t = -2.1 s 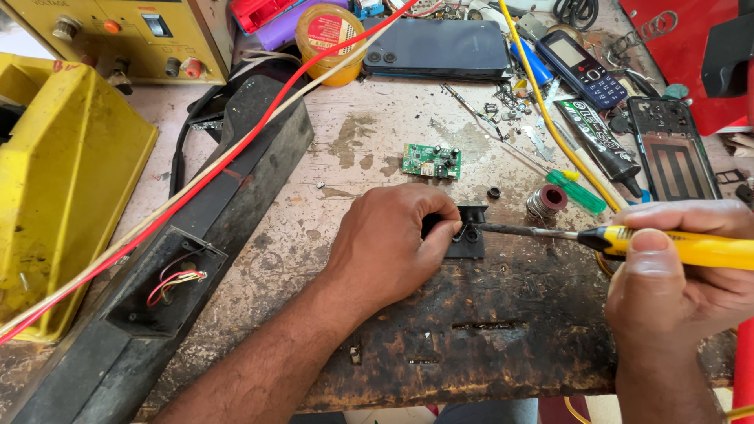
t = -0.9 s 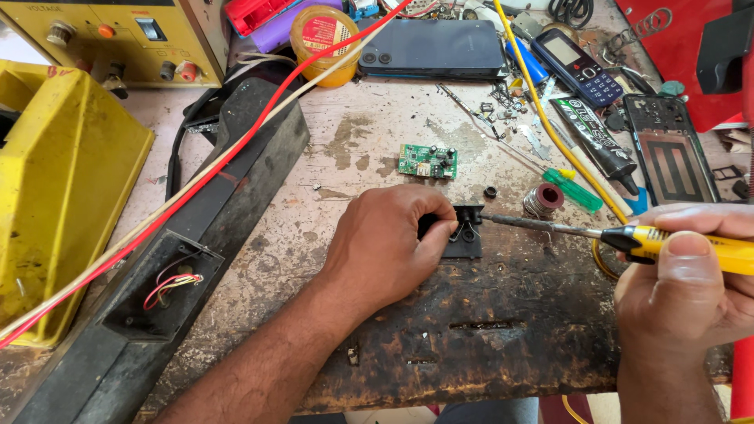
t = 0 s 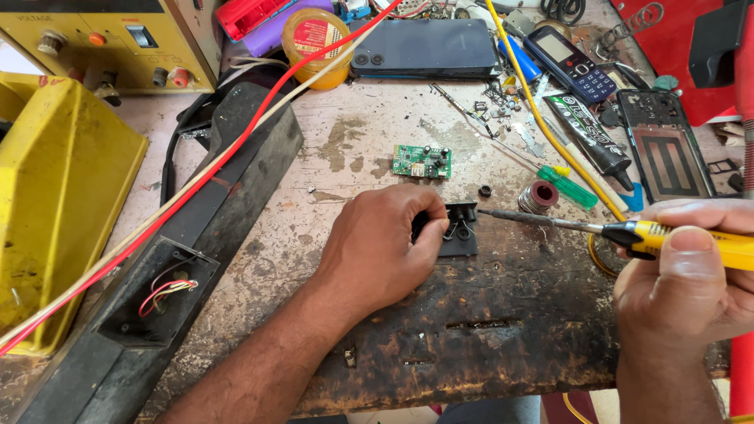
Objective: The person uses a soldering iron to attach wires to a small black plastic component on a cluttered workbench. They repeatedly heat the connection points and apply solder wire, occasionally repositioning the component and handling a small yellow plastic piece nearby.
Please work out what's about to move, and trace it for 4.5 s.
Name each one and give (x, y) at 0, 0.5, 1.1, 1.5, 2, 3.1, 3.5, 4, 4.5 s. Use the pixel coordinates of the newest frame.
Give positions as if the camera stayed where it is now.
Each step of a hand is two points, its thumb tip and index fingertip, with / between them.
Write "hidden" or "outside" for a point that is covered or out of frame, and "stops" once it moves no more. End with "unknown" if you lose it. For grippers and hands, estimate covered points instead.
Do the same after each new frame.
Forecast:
yellow soldering iron: (642, 237) (648, 239) (645, 182) (514, 195) (507, 199) (504, 204) (503, 211) (501, 212) (534, 217)
small black plastic component: (455, 230) (455, 231) (455, 231) (459, 233) (456, 231) (454, 239) (454, 236) (453, 238) (457, 270)
left hand: (441, 223)/(434, 222) (450, 224)/(445, 215) (448, 214)/(438, 206) (440, 240)/(437, 222) (448, 253)/(444, 217) (438, 243)/(435, 223) (437, 265)/(433, 228) (439, 257)/(436, 223) (443, 217)/(434, 213)
right hand: (678, 246)/(665, 231) (689, 242)/(677, 224) (618, 208)/(632, 175) (475, 250)/(493, 203) (470, 249)/(485, 205) (465, 255)/(481, 207) (463, 265)/(480, 213) (467, 263)/(477, 207) (492, 254)/(507, 213)

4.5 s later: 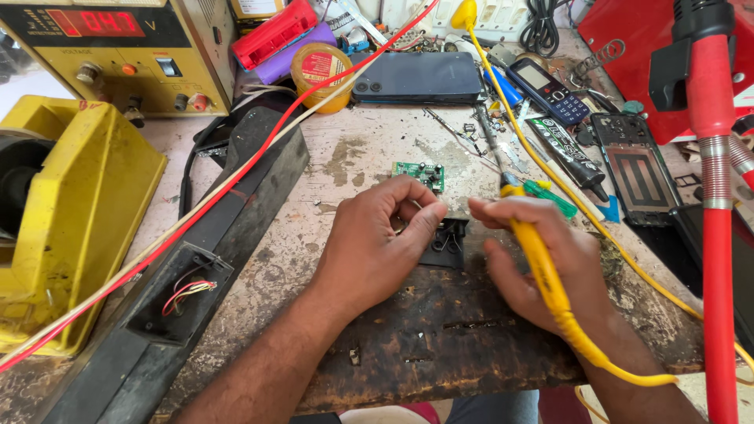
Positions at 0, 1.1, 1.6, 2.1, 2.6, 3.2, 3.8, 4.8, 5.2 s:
yellow soldering iron: (518, 210) (678, 248) (686, 274) (631, 241) (631, 231) (622, 235) (622, 238) (663, 256) (654, 305)
small black plastic component: (445, 244) (445, 244) (445, 244) (445, 244) hidden hidden hidden hidden (434, 296)
round flux tin: (595, 253) (595, 253) (602, 269) (546, 255) (544, 252) (544, 252) (541, 250) (541, 242) (541, 242)
left hand: (441, 211)/(434, 209) (442, 208)/(454, 167) (545, 232)/(558, 215) (532, 218)/(518, 216) (549, 234)/(548, 228) (536, 233)/(538, 224) (532, 229)/(535, 231) (488, 251)/(486, 250) (426, 303)/(425, 288)
right hand: (484, 244)/(496, 206) (634, 248)/(654, 231) (607, 288)/(673, 254) (543, 265)/(608, 222) (568, 246)/(609, 233) (538, 272)/(608, 229) (541, 276)/(610, 228) (593, 266)/(663, 217) (693, 332)/(657, 310)

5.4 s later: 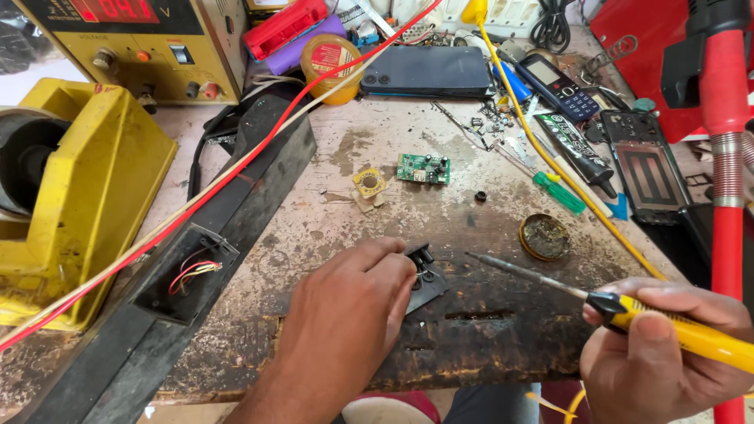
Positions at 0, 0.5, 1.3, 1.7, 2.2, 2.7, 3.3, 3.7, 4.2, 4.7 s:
yellow soldering iron: (624, 311) (580, 313) (558, 297) (556, 294) (556, 290) (553, 286) stops
left hand: (407, 285)/(405, 270) (407, 280)/(408, 259) (392, 289)/(404, 261) stops
right hand: (664, 322)/(648, 314) (601, 305)/(615, 307) (567, 296)/(583, 302) (566, 290)/(591, 293) (568, 278)/(579, 286) (565, 269)/(575, 278) (563, 275)/(576, 282) (567, 277)/(578, 283) (560, 272)/(576, 280) (565, 268)/(579, 273)

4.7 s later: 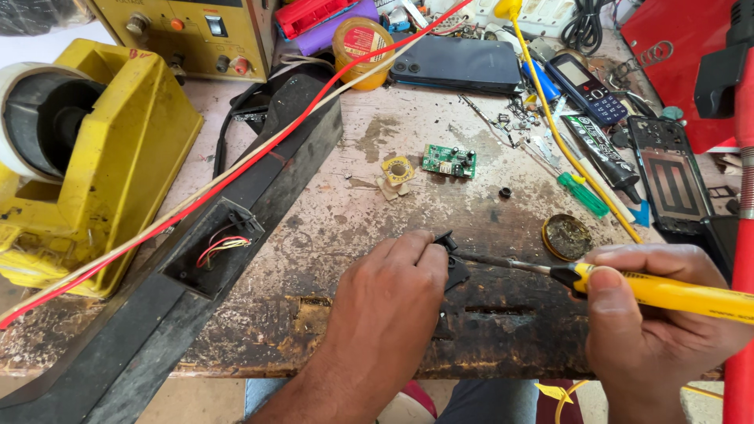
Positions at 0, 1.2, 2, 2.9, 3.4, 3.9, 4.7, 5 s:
left hand: (424, 280)/(436, 257) (423, 280)/(433, 257) (427, 280)/(437, 251) (428, 283)/(437, 256) (425, 286)/(437, 263) (424, 290)/(433, 272) stops
right hand: (606, 266)/(617, 272) (609, 263)/(615, 270) (617, 267)/(622, 270) (619, 271)/(636, 273) (627, 276)/(641, 276) (621, 265)/(628, 274) (624, 260)/(620, 263) (623, 260)/(621, 262)

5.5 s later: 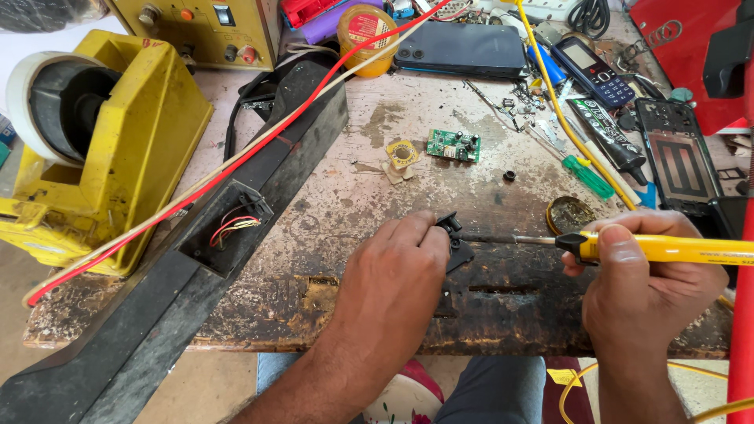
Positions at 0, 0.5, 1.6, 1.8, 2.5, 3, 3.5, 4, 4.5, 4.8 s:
yellow soldering iron: (593, 245) (595, 236) (596, 237) (595, 237) (605, 240) (599, 240) (639, 343) (572, 379) (645, 359) outside
small black plastic component: (454, 245) (454, 245) (454, 245) (454, 245) (441, 256) (441, 256) (441, 256) (441, 256) (444, 249) (446, 245)
left hand: (425, 261)/(434, 241) (426, 258)/(435, 240) (425, 261)/(438, 237) (423, 264)/(436, 241) (431, 229)/(429, 214) (398, 205)/(397, 177) (408, 219)/(426, 171) (415, 209)/(411, 188) (431, 255)/(425, 217) (436, 255)/(425, 211)
right hand: (617, 227)/(613, 233) (617, 217)/(606, 229) (615, 216)/(603, 229) (616, 217)/(604, 230) (631, 223)/(618, 236) (626, 224)/(613, 237) (587, 352)/(613, 347) (551, 383)/(571, 384) (640, 362)/(663, 346) outside

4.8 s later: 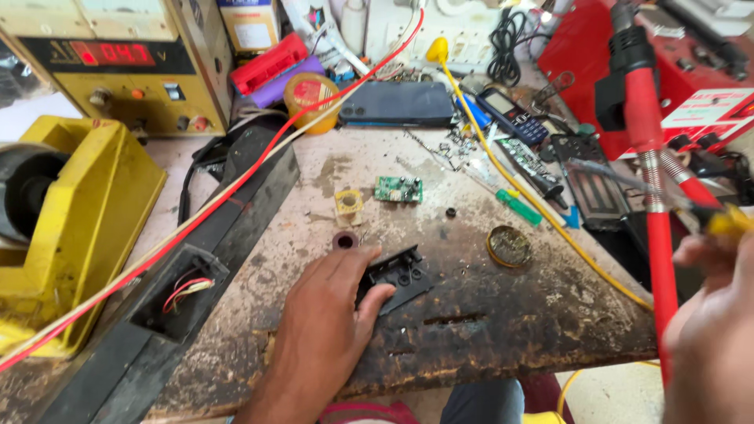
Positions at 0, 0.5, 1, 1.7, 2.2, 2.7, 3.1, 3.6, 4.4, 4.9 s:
yellow soldering iron: (725, 220) (708, 92) (612, 66) (581, 107) stops
small black plastic component: (396, 279) (386, 279) (387, 280) (392, 286) (402, 316) (502, 390) outside (551, 404) (545, 399) (555, 409)
left hand: (389, 290)/(373, 249) (375, 285)/(362, 248) (374, 282)/(363, 249) (380, 282)/(376, 257) (377, 312)/(376, 286) (481, 390)/(479, 349) outside/(544, 414) (529, 402)/(532, 365) (519, 401)/(523, 363) (527, 411)/(531, 371)
right hand: (691, 245)/(693, 237) (696, 76)/(698, 83) (584, 71)/(598, 68) (428, 288)/(416, 265) outside outside outside (678, 325)/(703, 298) (702, 335)/(719, 328) outside

